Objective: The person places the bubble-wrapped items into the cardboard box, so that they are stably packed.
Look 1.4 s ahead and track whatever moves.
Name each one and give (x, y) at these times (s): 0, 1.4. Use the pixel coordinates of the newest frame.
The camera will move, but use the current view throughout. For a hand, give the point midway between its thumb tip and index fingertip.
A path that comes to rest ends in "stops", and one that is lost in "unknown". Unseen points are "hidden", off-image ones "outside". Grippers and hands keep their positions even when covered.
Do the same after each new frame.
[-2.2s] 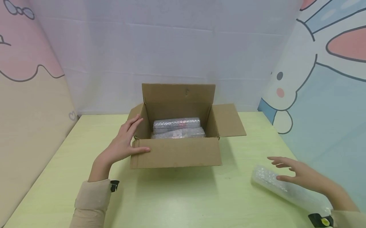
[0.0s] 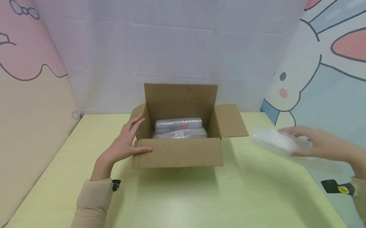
long whitish bubble-wrapped roll: (292, 149) (267, 121)
right hand: (283, 143) (258, 119)

